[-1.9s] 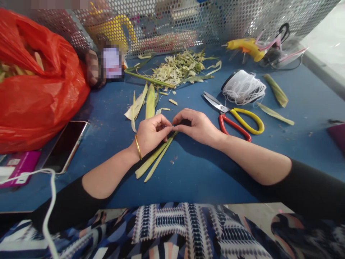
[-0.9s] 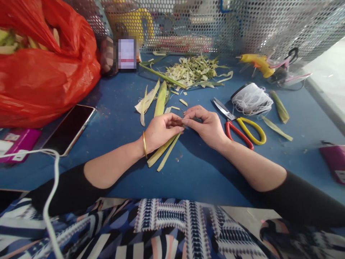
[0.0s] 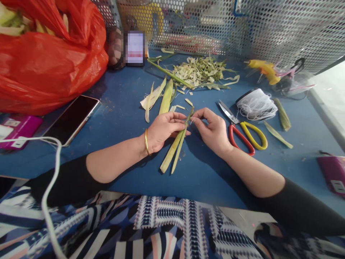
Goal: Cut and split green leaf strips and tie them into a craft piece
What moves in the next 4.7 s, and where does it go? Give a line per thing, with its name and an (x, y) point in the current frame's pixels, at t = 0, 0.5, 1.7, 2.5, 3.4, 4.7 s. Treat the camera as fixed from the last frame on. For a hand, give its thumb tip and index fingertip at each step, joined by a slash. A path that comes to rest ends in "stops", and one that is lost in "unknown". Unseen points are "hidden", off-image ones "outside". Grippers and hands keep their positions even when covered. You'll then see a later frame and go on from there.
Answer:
bundle of green leaf strips: (178, 142) (173, 144) (172, 138) (170, 143) (188, 150) (190, 156)
left hand: (188, 126)/(186, 119) (183, 127)/(180, 122) (182, 118)/(181, 120) (180, 125)/(180, 127) (184, 125)/(183, 124) (193, 134)/(187, 131)
right hand: (192, 118)/(193, 123) (187, 125)/(188, 131) (191, 118)/(192, 122) (191, 122)/(191, 126) (187, 126)/(189, 130) (182, 123)/(183, 126)

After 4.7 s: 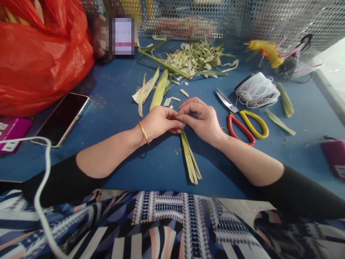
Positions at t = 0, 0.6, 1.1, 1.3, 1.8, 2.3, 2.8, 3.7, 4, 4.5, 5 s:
left hand: (190, 126)/(183, 124) (189, 122)/(183, 122) (187, 121)/(182, 120) (185, 121)/(182, 120) (184, 118)/(181, 118) (183, 120)/(183, 120) (183, 123)/(180, 121) (183, 120)/(179, 118) (185, 119)/(179, 119) (187, 119)/(179, 118) (183, 122)/(177, 118)
right hand: (177, 115)/(179, 119) (184, 123)/(185, 124) (187, 121)/(186, 121) (187, 121)/(184, 122) (187, 120)/(186, 124) (187, 121)/(185, 125) (187, 121)/(187, 125) (184, 119)/(185, 122) (187, 119)/(186, 124) (183, 121)/(183, 130) (189, 113)/(179, 104)

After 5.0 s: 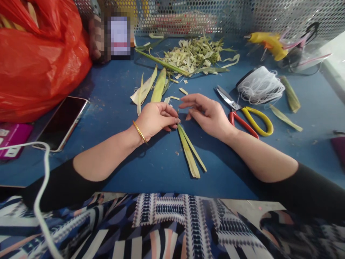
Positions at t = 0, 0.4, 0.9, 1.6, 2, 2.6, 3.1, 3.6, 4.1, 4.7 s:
bundle of green leaf strips: (187, 145) (186, 146) (165, 142) (174, 142) (169, 135) (178, 140) (173, 143) (174, 141) (174, 141) (176, 145)
left hand: (182, 122)/(177, 118) (177, 119)/(178, 117) (178, 114)/(181, 117) (179, 112)/(180, 115) (174, 115)/(176, 112) (177, 111)/(175, 117) (180, 107)/(174, 114) (177, 107)/(172, 114) (177, 107)/(173, 113) (178, 110)/(174, 117)
right hand: (188, 112)/(178, 103) (185, 118)/(175, 111) (182, 118)/(177, 119) (186, 113)/(184, 119) (192, 113)/(190, 119) (187, 109)/(190, 118) (184, 112)/(190, 122) (182, 119)/(184, 122) (182, 113)/(186, 122) (184, 120)/(187, 125)

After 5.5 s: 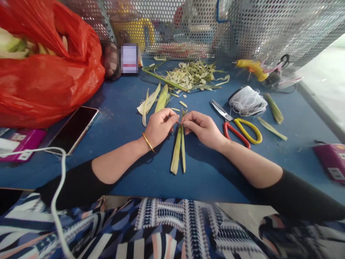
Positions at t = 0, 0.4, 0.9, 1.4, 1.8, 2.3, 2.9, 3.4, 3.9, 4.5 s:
bundle of green leaf strips: (180, 142) (186, 149) (181, 145) (164, 135) (158, 128) (159, 106) (160, 101) (160, 102) (159, 101) (159, 126)
scissors with red and yellow handles: (234, 124) (234, 124) (234, 124) (234, 124) (234, 124) (233, 126) (215, 157) (201, 156) (200, 136) (222, 136)
left hand: (178, 117)/(176, 123) (182, 111)/(179, 119) (207, 122)/(191, 129) (191, 118)/(181, 122) (179, 111)/(178, 115) (176, 110)/(172, 117) (171, 106)/(165, 118) (166, 107)/(170, 113) (172, 108)/(168, 116) (184, 113)/(171, 119)
right hand: (182, 122)/(185, 127) (180, 124)/(184, 129) (191, 113)/(194, 119) (194, 115)/(196, 120) (198, 130)/(198, 129) (242, 140)/(238, 129) (266, 161)/(193, 160) (221, 135)/(178, 161) (200, 116)/(182, 134) (172, 116)/(178, 123)

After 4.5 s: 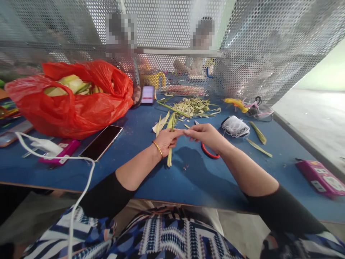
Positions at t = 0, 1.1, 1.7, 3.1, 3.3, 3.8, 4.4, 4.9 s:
bundle of green leaf strips: (171, 140) (185, 137) (191, 127) (195, 137) (193, 133) (191, 132) (185, 131) (179, 132)
left hand: (189, 131)/(180, 135) (175, 123)/(178, 123) (194, 142)/(193, 141) (194, 144)/(197, 150) (188, 139)/(193, 142) (185, 135)/(190, 136) (176, 130)/(182, 128) (174, 128)/(179, 124)
right hand: (181, 133)/(185, 138) (179, 138)/(187, 141) (186, 136)/(188, 136) (184, 131)/(191, 138) (189, 127)/(193, 133) (190, 126)/(195, 131) (191, 127)/(193, 131) (185, 137)/(188, 139)

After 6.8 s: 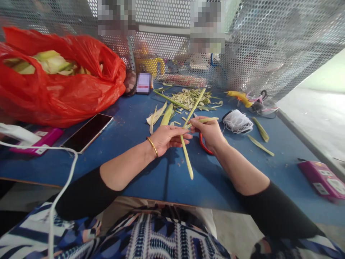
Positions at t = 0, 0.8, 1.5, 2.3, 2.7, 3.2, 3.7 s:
bundle of green leaf strips: (186, 128) (175, 124) (190, 125) (172, 124) (172, 122) (174, 122) (185, 123)
left hand: (188, 131)/(189, 132) (176, 118)/(178, 120) (193, 131)/(191, 133) (174, 118)/(180, 115) (172, 119)/(178, 114) (177, 121)/(182, 117) (180, 121)/(184, 121)
right hand: (187, 120)/(190, 124) (178, 137)/(174, 138) (189, 115)/(188, 118) (177, 140)/(174, 144) (175, 141)/(172, 142) (169, 147)/(164, 134) (189, 121)/(186, 129)

